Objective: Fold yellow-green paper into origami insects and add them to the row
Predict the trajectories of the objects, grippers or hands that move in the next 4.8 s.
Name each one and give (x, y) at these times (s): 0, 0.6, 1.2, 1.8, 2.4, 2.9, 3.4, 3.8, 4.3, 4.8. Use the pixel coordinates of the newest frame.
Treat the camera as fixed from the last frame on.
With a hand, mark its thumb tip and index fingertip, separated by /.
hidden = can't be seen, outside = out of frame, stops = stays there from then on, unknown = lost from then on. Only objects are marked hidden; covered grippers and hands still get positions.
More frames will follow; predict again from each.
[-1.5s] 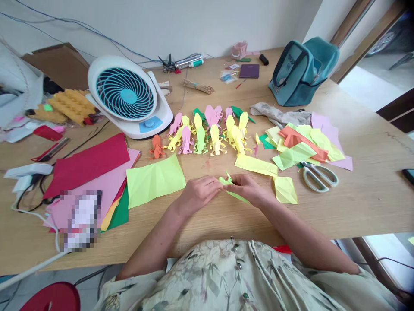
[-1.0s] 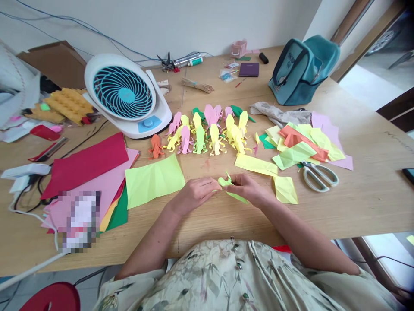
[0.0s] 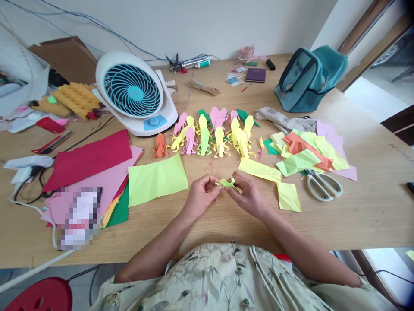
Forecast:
yellow-green origami insect: (227, 184) (229, 184) (228, 185) (230, 184) (233, 187) (231, 186) (231, 187) (230, 185) (230, 185) (233, 191)
left hand: (223, 187)/(220, 187) (224, 186)/(218, 179) (222, 183)/(219, 182) (218, 183)/(225, 180) (218, 189)/(226, 187) (220, 188)/(221, 190) (218, 187)/(221, 188) (219, 186)/(221, 190) (220, 185)/(222, 183) (221, 193)/(225, 194)
right hand: (225, 186)/(232, 194) (223, 188)/(228, 191) (220, 187)/(227, 191) (220, 190)/(226, 192) (223, 195)/(231, 196) (222, 194)/(227, 194) (224, 189)/(232, 193) (223, 187)/(227, 189) (222, 188)/(228, 191) (223, 192)/(227, 194)

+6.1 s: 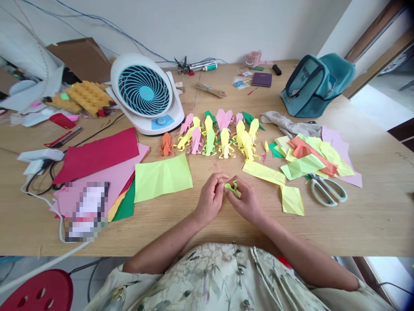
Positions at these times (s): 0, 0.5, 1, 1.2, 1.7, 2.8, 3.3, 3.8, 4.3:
yellow-green origami insect: (233, 189) (233, 186) (233, 188) (232, 189) (228, 187) (222, 180) (221, 174) (219, 175) (217, 173)
left hand: (224, 184)/(229, 179) (225, 181)/(221, 177) (228, 181)/(225, 178) (226, 183)/(226, 180) (220, 179)/(219, 175) (222, 178)/(221, 181) (225, 179)/(221, 185) (226, 183)/(217, 186) (225, 182)/(215, 188)
right hand: (226, 189)/(230, 193) (225, 186)/(231, 191) (226, 183)/(228, 184) (225, 184)/(228, 183) (226, 185)/(226, 174) (227, 185)/(224, 192) (229, 181)/(229, 187) (224, 185)/(224, 191) (220, 189)/(225, 194)

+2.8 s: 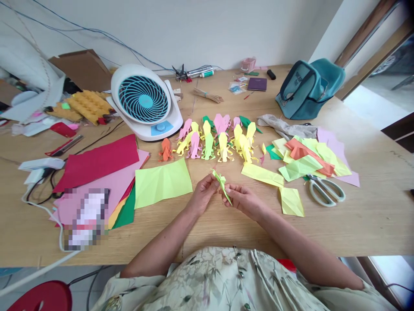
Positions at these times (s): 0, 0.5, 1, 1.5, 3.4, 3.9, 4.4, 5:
yellow-green origami insect: (221, 183) (220, 178) (218, 179) (216, 177) (214, 161) (206, 132) (211, 138) (211, 140)
white-handled scissors: (323, 188) (323, 188) (323, 188) (323, 188) hidden (232, 176) (234, 181) (234, 181)
left hand: (221, 182)/(220, 185) (224, 182)/(220, 188) (225, 186)/(216, 190) (225, 185)/(215, 192) (226, 167)/(220, 170) (219, 137)/(218, 141) (224, 143)/(218, 148) (223, 144)/(219, 149)

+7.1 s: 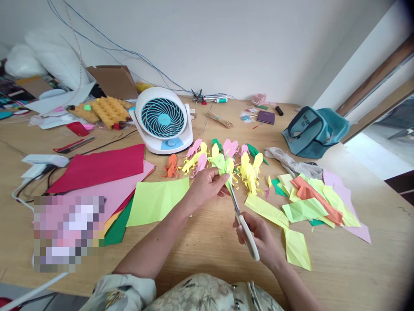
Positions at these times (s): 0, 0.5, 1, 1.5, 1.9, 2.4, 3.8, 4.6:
yellow-green origami insect: (224, 168) (225, 168) (227, 168) (228, 168) (229, 169) (230, 170) (231, 170) (237, 179)
white-handled scissors: (240, 218) (241, 218) (242, 217) (243, 217) (243, 218) (243, 218) (243, 217) (272, 232)
left hand: (235, 176)/(228, 182) (234, 176)/(228, 183) (235, 174)/(228, 187) (233, 171)/(227, 189) (233, 172)/(227, 189) (234, 174)/(228, 192) (234, 174)/(229, 191) (242, 181)/(232, 198)
right hand: (235, 225)/(237, 234) (235, 226)/(238, 233) (235, 226)/(241, 234) (238, 224)/(239, 232) (239, 225)/(239, 234) (240, 225)/(240, 234) (238, 225)/(240, 234) (278, 240)/(281, 241)

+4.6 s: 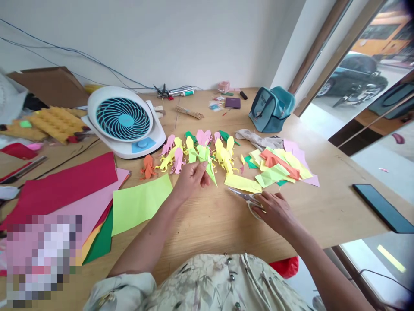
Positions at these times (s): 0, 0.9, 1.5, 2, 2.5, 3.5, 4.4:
yellow-green origami insect: (206, 162) (203, 192) (200, 191) (197, 190) (202, 194) (201, 196) (203, 198)
left hand: (209, 162)/(206, 179) (210, 195)/(204, 199) (205, 193)/(200, 200) (203, 191)/(198, 199) (207, 195)/(204, 203) (208, 196)/(203, 204) (210, 201)/(207, 203)
right hand: (254, 205)/(257, 205) (207, 201)/(213, 205) (207, 203)/(208, 197) (214, 202)/(207, 193) (214, 204)/(208, 204) (212, 203)/(209, 202) (210, 199)/(214, 202)

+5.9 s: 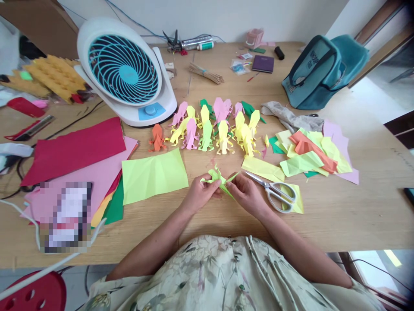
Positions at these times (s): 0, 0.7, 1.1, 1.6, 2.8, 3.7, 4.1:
yellow-green origami insect: (219, 180) (220, 179) (220, 179) (223, 178) (230, 175) stops

